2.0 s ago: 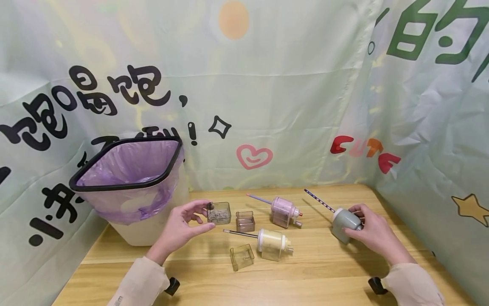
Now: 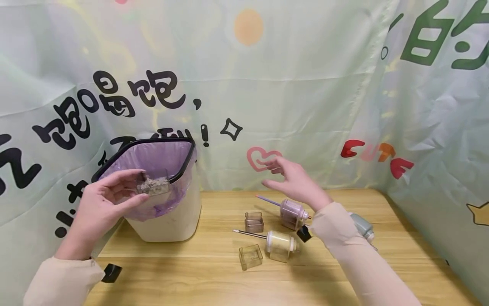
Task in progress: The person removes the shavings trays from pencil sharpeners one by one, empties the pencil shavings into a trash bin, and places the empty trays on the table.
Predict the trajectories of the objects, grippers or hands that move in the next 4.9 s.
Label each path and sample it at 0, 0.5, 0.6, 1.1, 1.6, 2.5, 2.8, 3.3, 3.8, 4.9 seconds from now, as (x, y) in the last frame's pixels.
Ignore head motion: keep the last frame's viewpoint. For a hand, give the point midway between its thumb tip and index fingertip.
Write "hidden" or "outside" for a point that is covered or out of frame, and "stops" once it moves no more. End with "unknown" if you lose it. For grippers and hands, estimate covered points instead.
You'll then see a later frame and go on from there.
gray translucent shavings tray: (154, 184) (138, 170) (137, 166) (138, 158) (139, 157) (144, 158) (145, 159) (149, 161) (151, 161) (145, 165)
left hand: (147, 187) (131, 172) (129, 169) (131, 160) (135, 159) (143, 160) (145, 159) (148, 156) (155, 161) (149, 155)
right hand: (268, 174) (221, 167) (209, 164) (183, 162) stops

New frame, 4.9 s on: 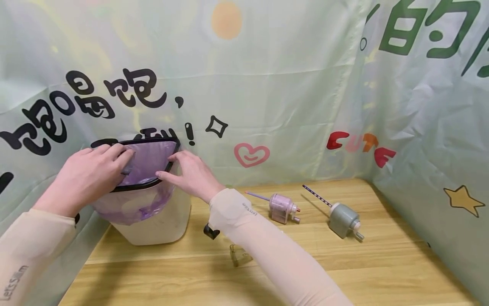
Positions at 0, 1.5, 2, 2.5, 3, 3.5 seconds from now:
gray translucent shavings tray: (126, 167) (228, 173) (257, 196) (294, 216) (311, 231) (313, 240)
left hand: (130, 157) (227, 177) (258, 200) (296, 220) (313, 234) (313, 244)
right hand: (166, 166) (288, 171) (311, 178) (321, 182) (325, 185) (326, 186)

